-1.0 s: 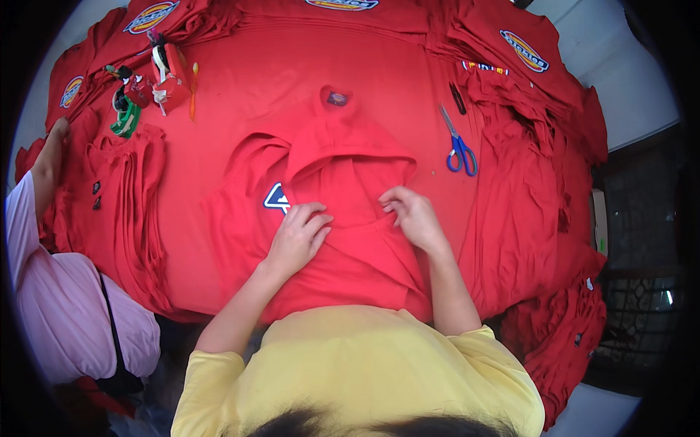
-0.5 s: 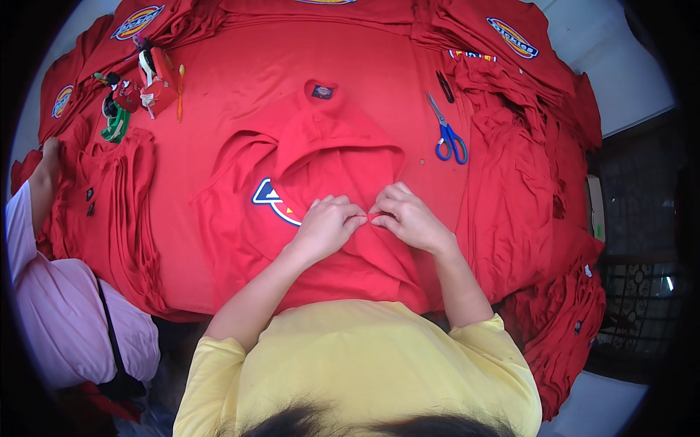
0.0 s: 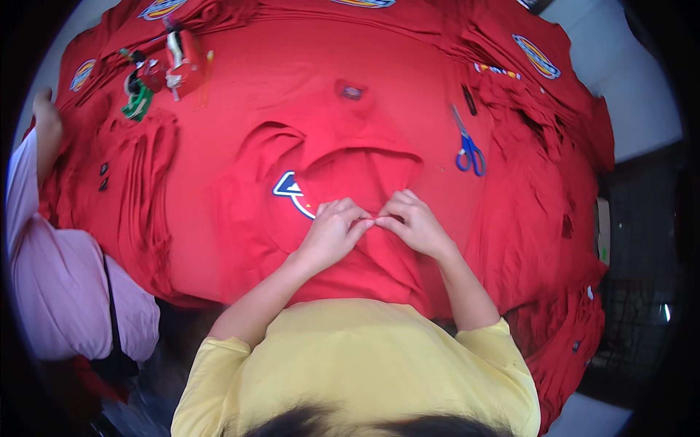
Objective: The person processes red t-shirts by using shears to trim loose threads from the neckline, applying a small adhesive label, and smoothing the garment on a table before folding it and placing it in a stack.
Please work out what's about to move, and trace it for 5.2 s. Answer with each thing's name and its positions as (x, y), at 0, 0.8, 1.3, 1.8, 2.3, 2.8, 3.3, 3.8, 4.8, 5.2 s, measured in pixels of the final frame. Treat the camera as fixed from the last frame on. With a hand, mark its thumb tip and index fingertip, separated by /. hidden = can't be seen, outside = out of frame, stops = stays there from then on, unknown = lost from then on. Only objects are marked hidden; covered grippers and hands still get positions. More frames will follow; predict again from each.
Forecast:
red t-shirt with Dickies logo: (323, 197) (330, 180) (335, 146) (330, 137) (326, 143) (328, 145) (323, 150) (317, 152) (323, 160) (324, 159)
left hand: (366, 225)/(364, 219) (143, 84)/(148, 64) (236, 256)/(227, 228) (213, 241)/(212, 228) (207, 227)/(205, 218) (191, 234)/(189, 215) (189, 251)/(194, 239) (182, 203)/(182, 205) (200, 149)/(192, 149) (202, 117)/(201, 111)
right hand: (380, 224)/(385, 218) (521, 98)/(513, 91) (469, 216)/(475, 199) (452, 204)/(463, 202) (452, 202)/(457, 185) (458, 233)/(464, 227) (452, 241)/(450, 236) (444, 218)/(442, 199) (418, 181)/(426, 163) (416, 123)/(427, 109)

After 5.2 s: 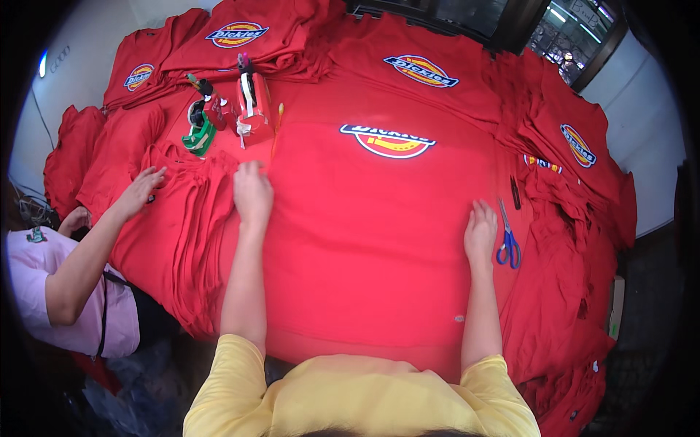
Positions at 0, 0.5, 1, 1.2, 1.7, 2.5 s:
red t-shirt with Dickies logo: (372, 229) (374, 235) (374, 235) (371, 233) (369, 234) (369, 215)
left hand: (265, 175)/(264, 168) (299, 185)/(291, 162) (256, 296)/(236, 288) (241, 316)/(231, 311) (227, 315)/(222, 292) (229, 285)/(229, 299)
right hand: (465, 213)/(476, 200) (464, 201)/(477, 183) (492, 316)/(496, 312) (491, 327)/(491, 326) (477, 337)/(486, 328) (489, 304)/(491, 308)

